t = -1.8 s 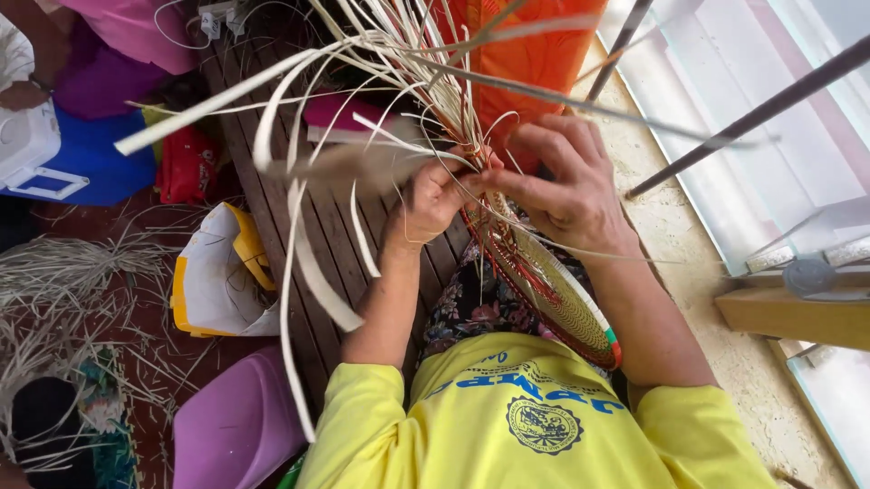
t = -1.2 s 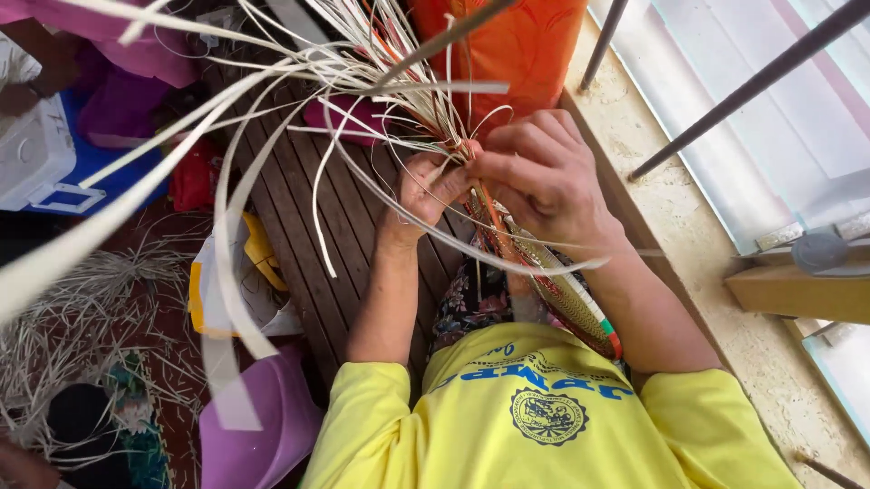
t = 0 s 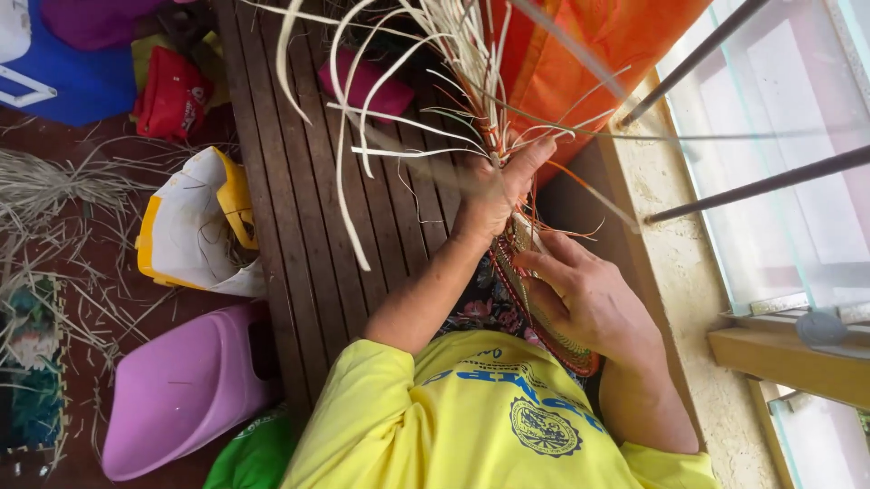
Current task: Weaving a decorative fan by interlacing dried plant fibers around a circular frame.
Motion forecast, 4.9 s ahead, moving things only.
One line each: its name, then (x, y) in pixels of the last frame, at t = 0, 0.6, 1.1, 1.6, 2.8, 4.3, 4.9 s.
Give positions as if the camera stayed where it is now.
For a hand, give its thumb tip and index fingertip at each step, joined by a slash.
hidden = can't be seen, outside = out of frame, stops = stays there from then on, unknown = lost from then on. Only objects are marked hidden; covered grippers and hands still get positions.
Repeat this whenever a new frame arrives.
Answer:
woven fan with loose fiber ends: (517, 265) (521, 253) (543, 260) (552, 263) (565, 292) (537, 271) (544, 268)
left hand: (556, 134)/(536, 162) (486, 185)/(497, 170) (494, 199)/(504, 185) (495, 201)/(503, 194) (502, 194)/(506, 175) (525, 190)/(535, 172) (541, 190)/(547, 192)
right hand: (529, 284)/(511, 259) (597, 356)/(578, 291) (518, 207)/(511, 196) (514, 184)/(525, 161) (518, 206)/(513, 210) (541, 194)/(543, 178) (555, 212)/(545, 198)

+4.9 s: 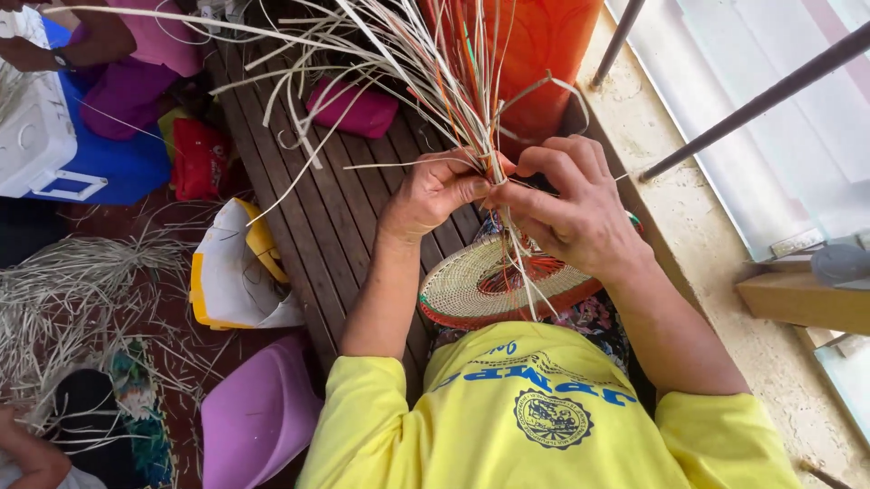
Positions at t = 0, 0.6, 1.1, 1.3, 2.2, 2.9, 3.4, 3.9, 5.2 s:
woven fan with loose fiber ends: (514, 261) (520, 257) (512, 255) (510, 260) (520, 258) (521, 249) (533, 248) (543, 251) (543, 249)
left hand: (496, 184)/(503, 184) (515, 188)/(506, 199) (497, 176)/(501, 195) (497, 171)/(500, 185) (493, 184)/(504, 186) (480, 169)/(494, 158) (493, 174)/(506, 156) (516, 188)/(521, 163) (505, 183)/(513, 165)
right hand: (511, 204)/(498, 192) (483, 188)/(488, 144) (495, 217)/(489, 205) (496, 217)/(482, 207) (498, 214)/(492, 210) (528, 178)/(513, 128) (531, 179)/(524, 167) (518, 205)/(516, 166) (512, 185)/(506, 165)

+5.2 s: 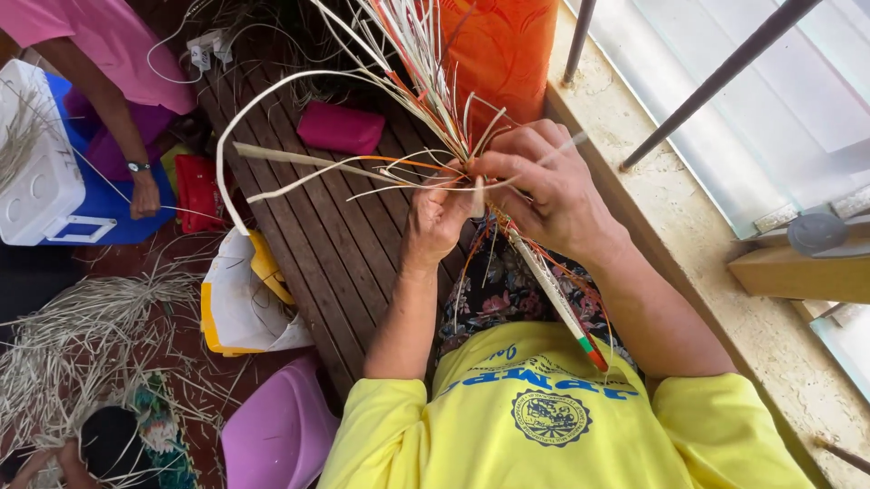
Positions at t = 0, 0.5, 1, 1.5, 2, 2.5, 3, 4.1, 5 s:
woven fan with loose fiber ends: (522, 247) (509, 269) (499, 259) (503, 256) (505, 256) (507, 260) (508, 256) (508, 261) (498, 264)
left hand: (481, 186)/(487, 168) (441, 163)/(448, 141) (448, 188)/(458, 159) (470, 189)/(474, 170) (478, 183)/(475, 190) (485, 185)/(485, 186) (486, 174)/(489, 169) (475, 203)/(484, 186) (481, 188)/(485, 175)
right hand: (481, 189)/(473, 170) (473, 239)/(466, 234) (484, 187)/(484, 173) (492, 154)/(494, 149) (477, 184)/(477, 174) (474, 193)/(472, 185) (507, 211)/(493, 200) (490, 156)/(501, 176) (478, 236)/(470, 234)

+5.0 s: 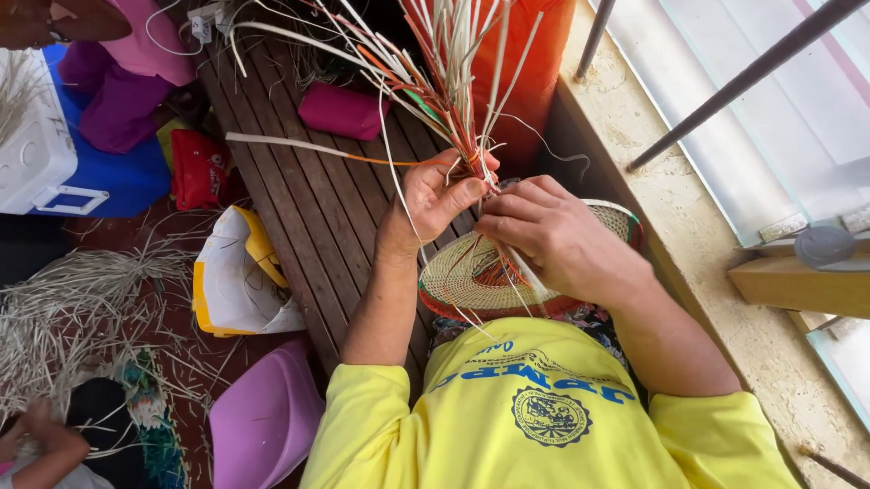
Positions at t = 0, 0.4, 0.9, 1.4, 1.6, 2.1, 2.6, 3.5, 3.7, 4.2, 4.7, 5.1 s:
woven fan with loose fiber ends: (503, 261) (508, 255) (497, 255) (540, 250) (536, 248) (540, 253) (535, 255) (534, 264) (539, 260) (542, 268) (553, 257) (552, 254)
left hand: (490, 182)/(495, 170) (496, 179)/(496, 186) (480, 174)/(487, 161) (496, 171)/(510, 162) (488, 170)/(506, 162) (513, 167)/(514, 161) (517, 170)/(517, 161) (523, 176)/(528, 161) (534, 171)/(542, 158) (514, 171)/(527, 169) (519, 163)/(538, 158) (507, 186)/(522, 166)
right hand: (486, 231)/(477, 229) (471, 178)/(473, 160) (507, 232)/(495, 225) (510, 174)/(509, 146) (521, 166)/(527, 161) (518, 203)/(515, 144) (504, 177)/(503, 146) (518, 193)/(511, 186) (529, 164)/(524, 168) (511, 216)/(509, 208) (525, 191)/(520, 190) (501, 157)/(493, 157)

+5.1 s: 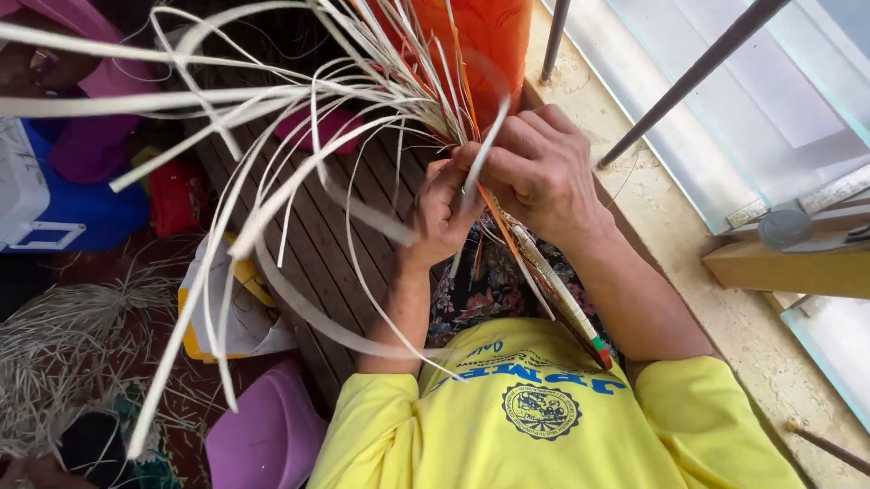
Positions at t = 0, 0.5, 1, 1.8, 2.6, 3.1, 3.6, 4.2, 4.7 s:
woven fan with loose fiber ends: (527, 251) (517, 246) (513, 250) (519, 252) (506, 244) (490, 235) (490, 239) (494, 242) (489, 250)
left hand: (477, 188)/(491, 166) (477, 185)/(464, 146) (458, 174)/(450, 170) (465, 171)/(456, 155) (464, 148)/(461, 143) (433, 156)/(430, 157) (442, 170)/(448, 150) (445, 160)/(449, 149) (435, 145)/(435, 142)
right hand: (468, 159)/(460, 160) (486, 159)/(481, 187) (462, 176)/(461, 158) (465, 171)/(457, 166) (466, 158)/(466, 148) (461, 153)/(459, 154) (455, 158)/(454, 161) (450, 152)/(449, 155) (445, 146)/(449, 139)

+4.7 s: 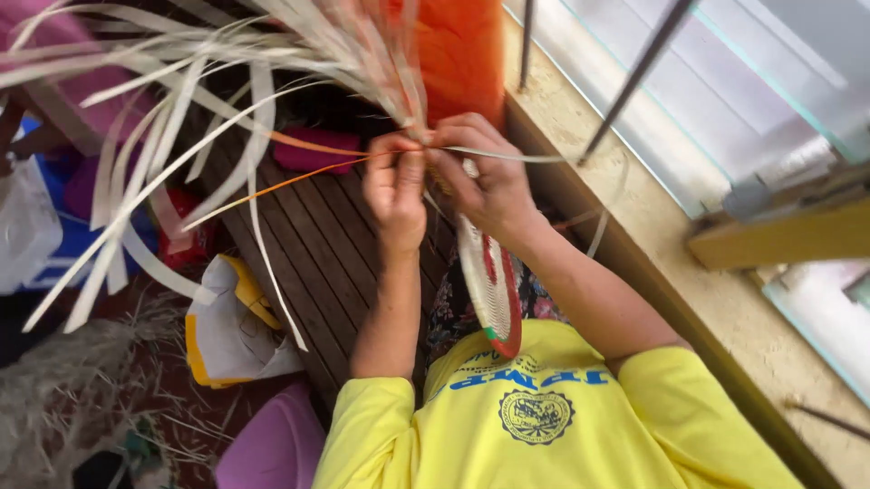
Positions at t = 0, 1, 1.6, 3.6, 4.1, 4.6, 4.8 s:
woven fan with loose fiber ends: (476, 244) (287, 333) (326, 312) hidden hidden outside (143, 469)
left hand: (418, 151)/(419, 148) (213, 281)/(209, 282) (278, 244)/(277, 243) unknown
right hand: (425, 150)/(429, 143) (455, 208)/(455, 207) (462, 248)/(474, 256) (517, 395)/(554, 380) (567, 396)/(595, 355) (427, 354)/(439, 358) (413, 261)/(425, 263)

